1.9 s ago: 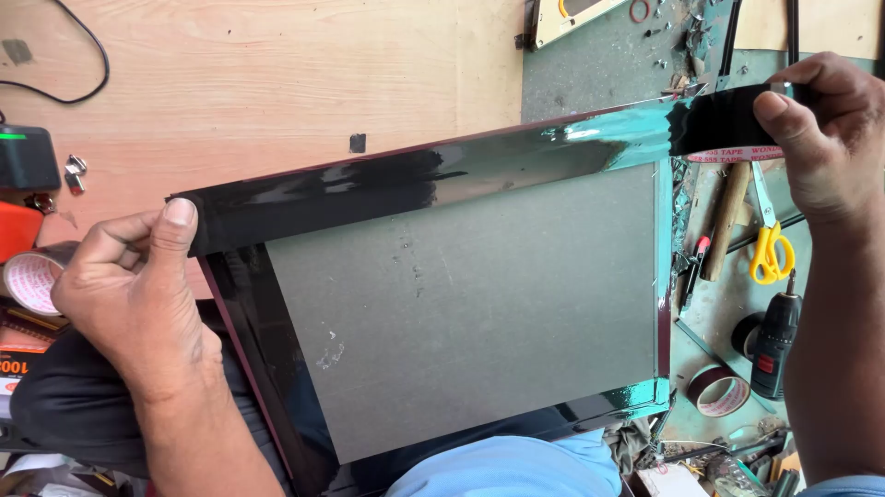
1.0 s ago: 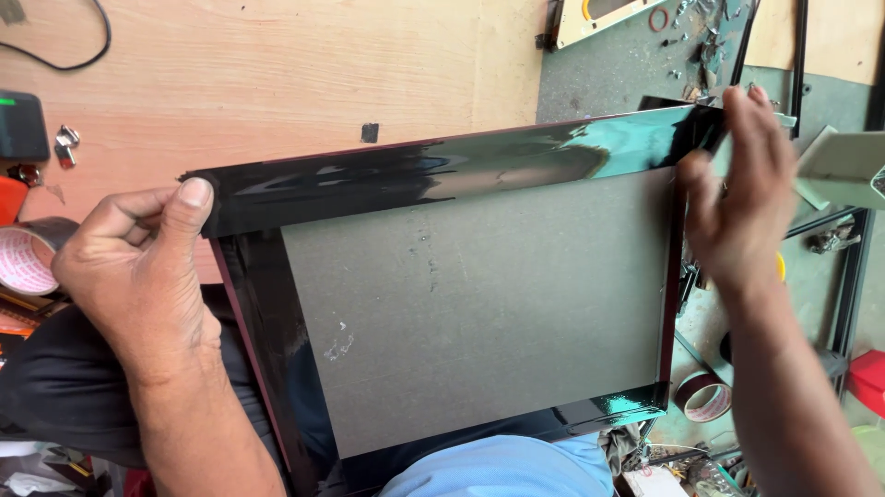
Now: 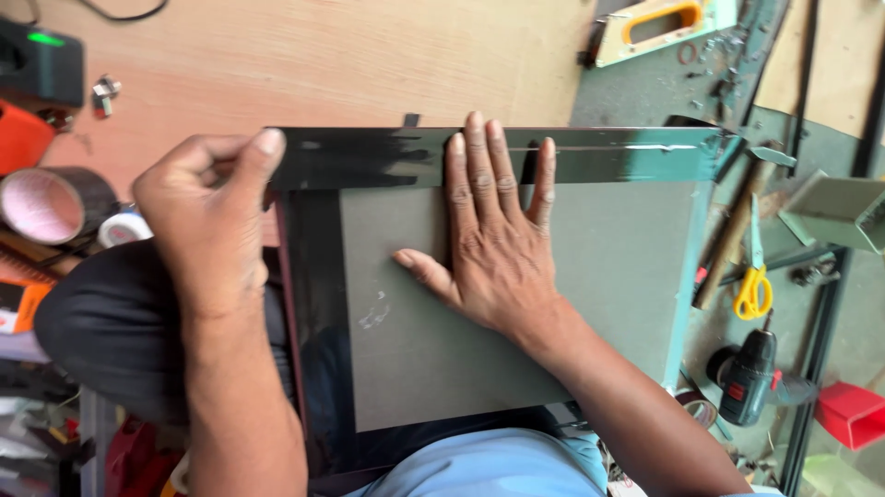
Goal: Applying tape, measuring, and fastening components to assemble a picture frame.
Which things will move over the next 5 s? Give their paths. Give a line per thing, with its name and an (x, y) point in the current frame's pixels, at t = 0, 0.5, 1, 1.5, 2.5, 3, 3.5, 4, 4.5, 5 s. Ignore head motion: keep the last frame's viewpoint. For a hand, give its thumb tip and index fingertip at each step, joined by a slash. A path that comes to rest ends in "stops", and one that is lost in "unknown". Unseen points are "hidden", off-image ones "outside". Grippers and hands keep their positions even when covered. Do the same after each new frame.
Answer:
picture frame with grey backing: (498, 297) (502, 294) (511, 294) (513, 298) (502, 323) (494, 304) (482, 300) (458, 300) (467, 307) (464, 311)
wide black tape roll: (692, 142) (692, 142) (692, 142) (692, 142) (692, 142) (692, 142) (692, 142) (692, 142) (683, 194) (693, 169)
left hand: (268, 137)/(261, 144) (269, 123)/(262, 140) (226, 115)/(246, 141) (198, 117)/(226, 106) (313, 148)/(298, 119) (300, 129)/(301, 119) (266, 134)/(269, 129) (335, 135)/(342, 120) (791, 198)/(784, 168) (735, 214)/(746, 187)
right hand: (394, 253)/(463, 137) (280, 267)/(334, 134) (254, 270)/(299, 135) (246, 263)/(270, 140) (309, 251)/(336, 142) (612, 221)/(705, 143) (624, 298)/(708, 243) (607, 346)/(685, 286) (609, 354)/(685, 294) (658, 347)/(708, 297)

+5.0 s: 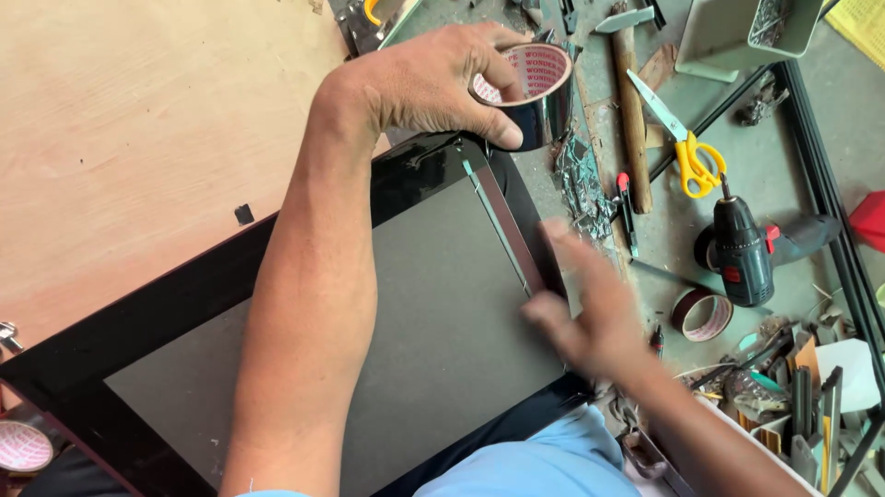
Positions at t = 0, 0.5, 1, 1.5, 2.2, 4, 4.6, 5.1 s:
picture frame with grey backing: (353, 345) (353, 345) (353, 345) (353, 345) (353, 345) (325, 361) (357, 323) (327, 373)
wide black tape roll: (526, 97) (532, 104) (539, 110) (548, 105) (550, 110) hidden (138, 146) (495, 249)
black utility knife with red end: (628, 211) (612, 216) (636, 243) (514, 201) (501, 198) (553, 176) stops
left hand: (513, 149)/(521, 112) (510, 132)/(535, 95) (502, 117)/(513, 92) (494, 111)/(507, 95) (494, 115)/(508, 97) unknown
right hand: (529, 306)/(552, 233) (608, 242)/(628, 232) (588, 219)/(589, 220) (471, 168)/(479, 152) (460, 169)/(464, 154) (510, 366)/(536, 304) (637, 222)/(606, 166) (527, 338)/(599, 261)

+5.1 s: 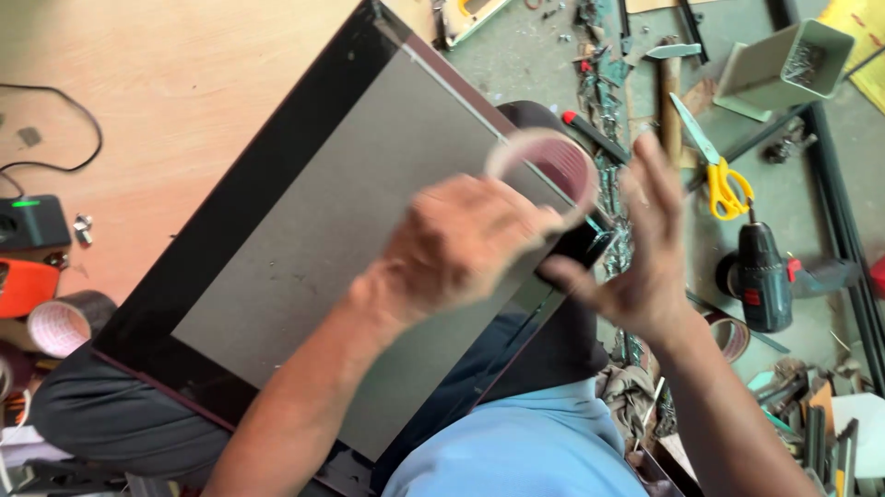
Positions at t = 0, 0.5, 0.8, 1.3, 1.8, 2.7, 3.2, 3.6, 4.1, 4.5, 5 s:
picture frame with grey backing: (380, 255) (380, 255) (380, 255) (380, 255) (380, 255) (398, 256) (397, 259) (395, 256) (403, 253) stops
wide black tape roll: (542, 186) (549, 196) (551, 217) (671, 324) (652, 316) stops
left hand: (538, 225)/(539, 217) (541, 243)/(508, 133) (528, 206)/(512, 200) (413, 31)/(392, 43) outside/(389, 16) (421, 3)/(394, 2) (423, 2)/outside outside/(366, 3) (419, 38)/(406, 11) (421, 43)/(409, 8) (431, 35)/(406, 15)
right hand: (566, 234)/(644, 146) (525, 244)/(573, 222) (529, 260)/(579, 231) (646, 341)/(706, 297) (628, 328)/(691, 292) (622, 325)/(681, 277) (621, 331)/(677, 278) (621, 327)/(681, 279) (612, 326)/(675, 284) (620, 319)/(666, 275) (620, 316)/(662, 273)

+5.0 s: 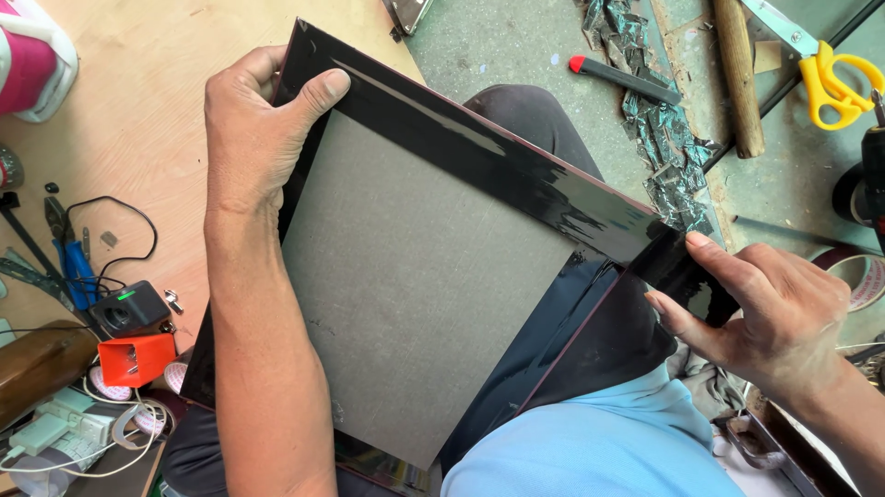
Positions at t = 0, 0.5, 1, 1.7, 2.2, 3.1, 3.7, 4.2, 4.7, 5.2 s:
picture frame with grey backing: (408, 283) (408, 285) (416, 291) (416, 278) (411, 264) (410, 285) (422, 246) (396, 271) (421, 263) (405, 273)
wide black tape roll: (694, 280) (691, 275) (676, 270) (700, 262) (683, 242) (683, 255) (696, 235) (695, 257) (702, 242) (677, 256)
left hand: (345, 76)/(323, 62) (348, 84)/(324, 58) (326, 75)/(334, 50) (588, 257)/(553, 120) (639, 288)/(613, 159) (637, 281)/(626, 176) (636, 325)/(646, 244) (652, 296)/(648, 178) (699, 259)/(681, 169) (662, 239)/(667, 205)
right hand: (661, 292)/(696, 235) (658, 284)/(692, 232) (656, 283)/(665, 229) (668, 276)/(692, 223) (662, 250)/(680, 202) (651, 261)/(674, 217) (669, 241)/(687, 190) (684, 288)/(702, 222) (681, 266)/(704, 203) (652, 280)/(676, 208)

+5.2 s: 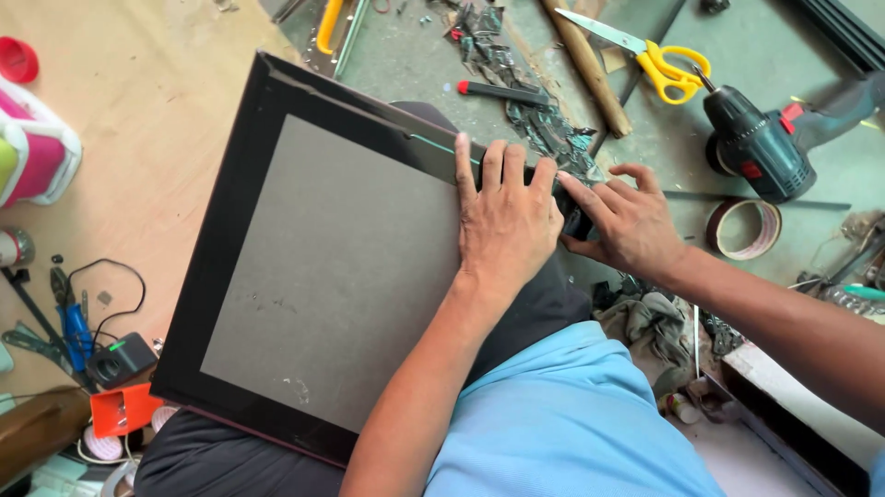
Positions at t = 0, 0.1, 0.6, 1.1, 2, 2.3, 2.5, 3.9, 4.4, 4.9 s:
wide black tape roll: (577, 217) (576, 219) (574, 216) (578, 213) (598, 219) (609, 229) (607, 231) (609, 223) (612, 229) (617, 228)
black utility knife with red end: (503, 92) (503, 92) (503, 92) (503, 92) (503, 92) (503, 92) (503, 92) (554, 76) (665, 86) (658, 120)
left hand: (549, 196)/(544, 167) (552, 190)/(547, 168) (550, 206)/(564, 169) (572, 305)/(588, 268) (574, 218)/(580, 205) (576, 217)/(584, 203) (572, 214)/(587, 200) (577, 208)/(576, 176) (581, 214)/(583, 180) (575, 218)/(590, 200)
right hand: (566, 243)/(563, 174) (566, 244)/(560, 176) (568, 244)/(565, 177) (566, 238)/(568, 166) (582, 222)/(559, 163) (574, 215)/(523, 161) (564, 219)/(516, 178) (561, 90)/(566, 86) (693, 92)/(660, 78) (665, 108)/(647, 113)

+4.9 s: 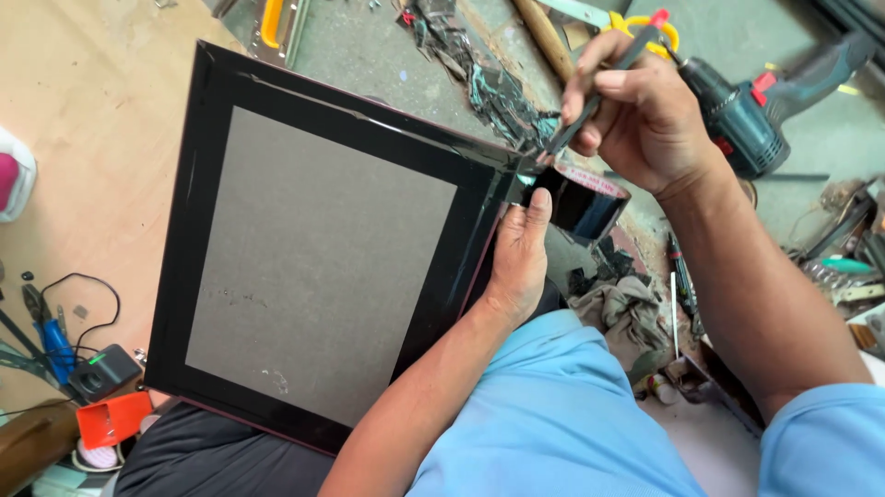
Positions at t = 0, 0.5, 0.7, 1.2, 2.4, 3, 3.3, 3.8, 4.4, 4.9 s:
picture frame with grey backing: (315, 262) (314, 264) (317, 263) (322, 267) (303, 257) (312, 242) (299, 249) stops
wide black tape roll: (584, 203) (589, 206) (592, 207) (587, 208) (582, 208) (589, 190) (578, 212) (563, 213) (559, 212) (562, 225)
black utility knife with red end: (606, 86) (570, 129) (566, 136) (558, 141) (616, 79) (614, 142) (598, 180) (660, 174) (699, 115) (642, 169)
narrow maroon tape roll: (714, 206) (714, 206) (714, 206) (714, 206) (714, 206) (714, 206) (714, 206) (689, 182) (697, 158) (652, 205)
left hand: (540, 197)/(555, 177) (537, 198)/(565, 203) (541, 200)/(564, 196) (543, 200)/(560, 187) (547, 194)/(562, 165) (552, 188)/(553, 140) (546, 185)/(573, 145) (524, 168)/(569, 154) (517, 168)/(561, 156) (531, 178)/(560, 151)
right hand: (612, 74)/(596, 80) (559, 145)/(543, 144) (556, 153)/(540, 157) (546, 159)/(536, 169) (577, 102)/(576, 102) (596, 174)/(618, 159) (595, 185)/(593, 166) (659, 170)/(668, 155) (674, 147)/(663, 124) (638, 190)/(625, 165)

